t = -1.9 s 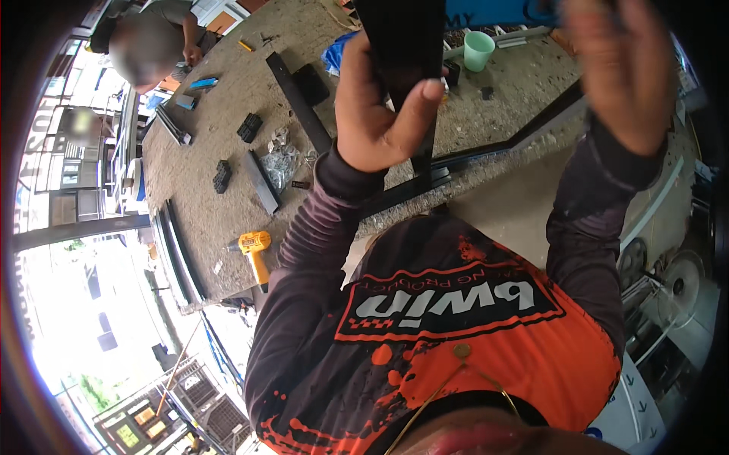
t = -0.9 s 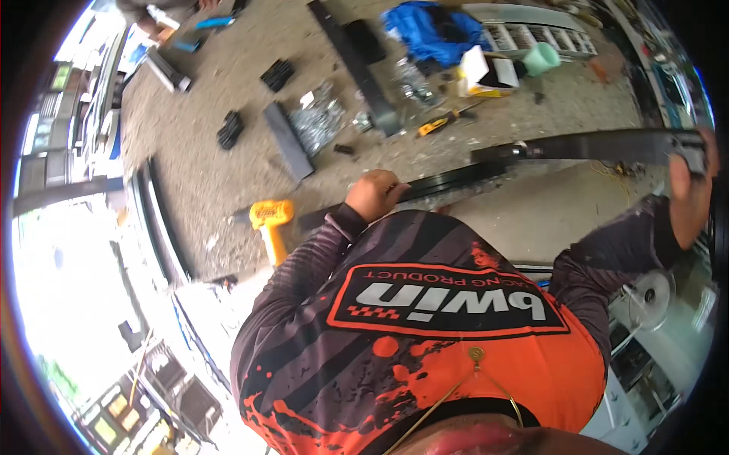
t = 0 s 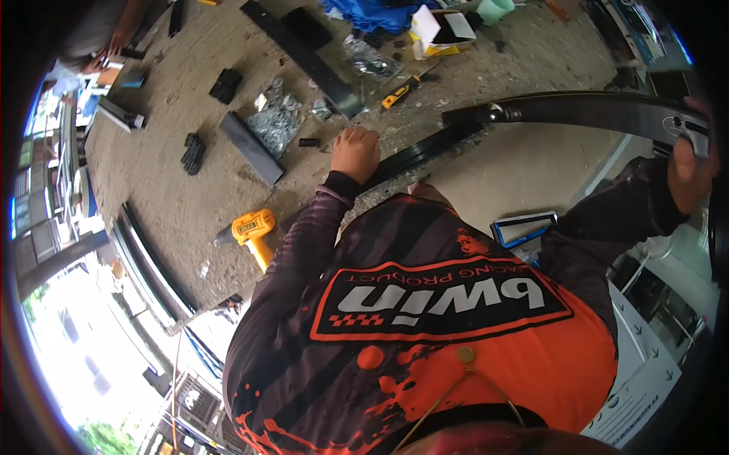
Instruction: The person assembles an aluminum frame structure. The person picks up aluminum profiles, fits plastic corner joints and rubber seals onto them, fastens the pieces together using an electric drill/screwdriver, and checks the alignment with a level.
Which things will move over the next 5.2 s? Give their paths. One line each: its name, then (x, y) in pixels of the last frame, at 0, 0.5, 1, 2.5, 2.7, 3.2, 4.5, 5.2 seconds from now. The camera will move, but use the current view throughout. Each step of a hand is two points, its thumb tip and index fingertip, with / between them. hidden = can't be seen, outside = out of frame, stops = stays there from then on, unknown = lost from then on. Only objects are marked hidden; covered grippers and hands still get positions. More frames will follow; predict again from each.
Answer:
black aluminum frame assembly: hidden (610, 110) (658, 61) hidden (543, 92) (577, 90) (643, 138) (658, 154)
yellow cordless drill: (253, 231) (253, 231) (253, 231) (252, 231) (255, 226) (199, 247) (619, 221) (569, 226)
left hand: (379, 143)/(378, 138) (442, 81)/(436, 79) (617, 59)/(614, 41) (282, 215)/(237, 224) (275, 225)/(254, 231) (239, 238)/(212, 196) (539, 262)/(522, 150) (522, 301)/(472, 116)

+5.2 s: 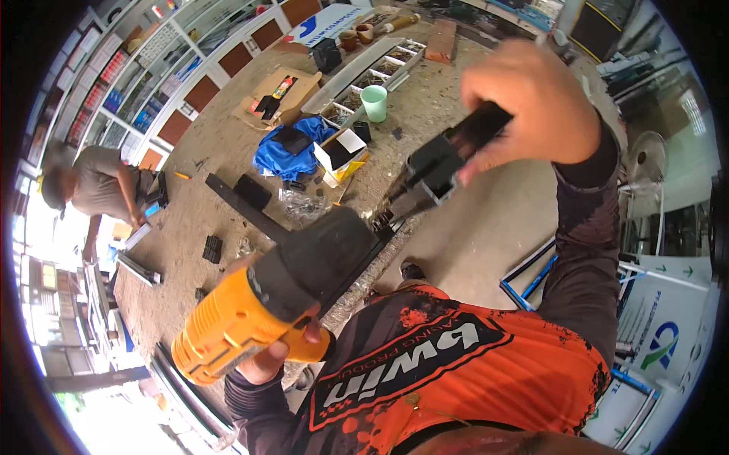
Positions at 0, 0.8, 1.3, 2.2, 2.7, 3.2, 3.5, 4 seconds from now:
black aluminum frame assembly: (439, 165) (464, 184) (467, 180) (459, 185) (357, 156) (402, 164) (416, 167) (456, 154)
yellow cordless drill: (260, 307) (269, 381) (257, 387) (268, 379) (201, 361) (256, 395) (253, 405) (237, 370)
left hand: (280, 353)/(261, 262) (305, 400)/(249, 331) (250, 393)/(233, 350) (269, 383)/(252, 329) (224, 370)/(222, 328) (265, 380)/(261, 379) (262, 391)/(260, 393) (252, 372)/(223, 372)
right hand: (470, 181)/(491, 102) (516, 150)/(513, 121) (515, 150)/(514, 118) (499, 159)/(498, 121) (393, 117)/(383, 51) unknown

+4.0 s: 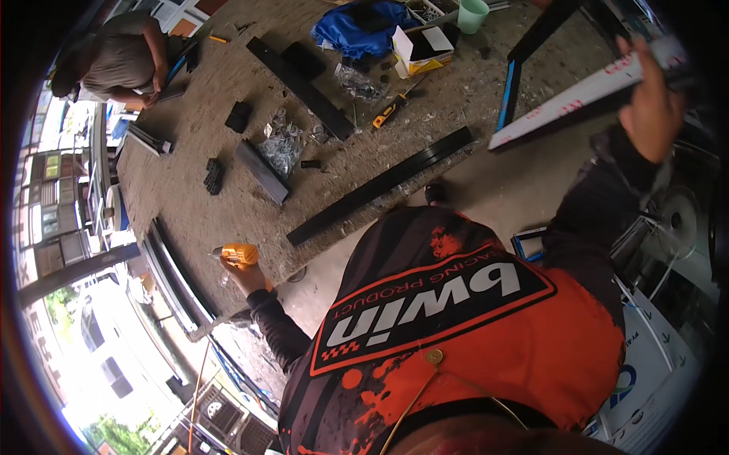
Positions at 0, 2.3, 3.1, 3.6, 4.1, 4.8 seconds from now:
black aluminum frame assembly: (575, 100) (623, 49) (625, 63) (578, 52) (448, 50) (405, 53)
long black aluminum profile: (379, 184) (379, 184) (379, 184) (379, 184) (379, 184) (344, 202)
left hand: (253, 260)/(222, 257) outside outside (405, 77)/(407, 74) (336, 186)/(321, 178) (377, 187)/(363, 182)

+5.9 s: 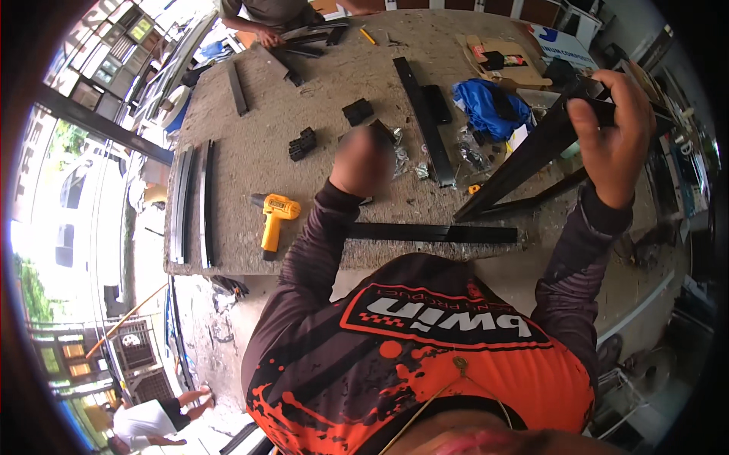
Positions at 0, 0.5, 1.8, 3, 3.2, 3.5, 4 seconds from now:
black aluminum frame assembly: (526, 157) (564, 142) (557, 134) (546, 150) stops
black plastic corner joint: (382, 133) (595, 49) (594, 58) (590, 85) (591, 85) (585, 79) (583, 77)
left hand: (363, 135)/(385, 136) (571, 16)/(564, 53) (448, 156)/(440, 153) (549, 120)/(541, 103) (549, 116)/(540, 99) (552, 117)/(541, 100) (557, 128)/(561, 97)
right hand: (574, 99)/(601, 80) (612, 70)/(582, 2) (587, 80)/(575, 46) (600, 104)/(588, 77) (606, 109)/(588, 81) (601, 101)/(583, 75) (598, 97)/(587, 73)

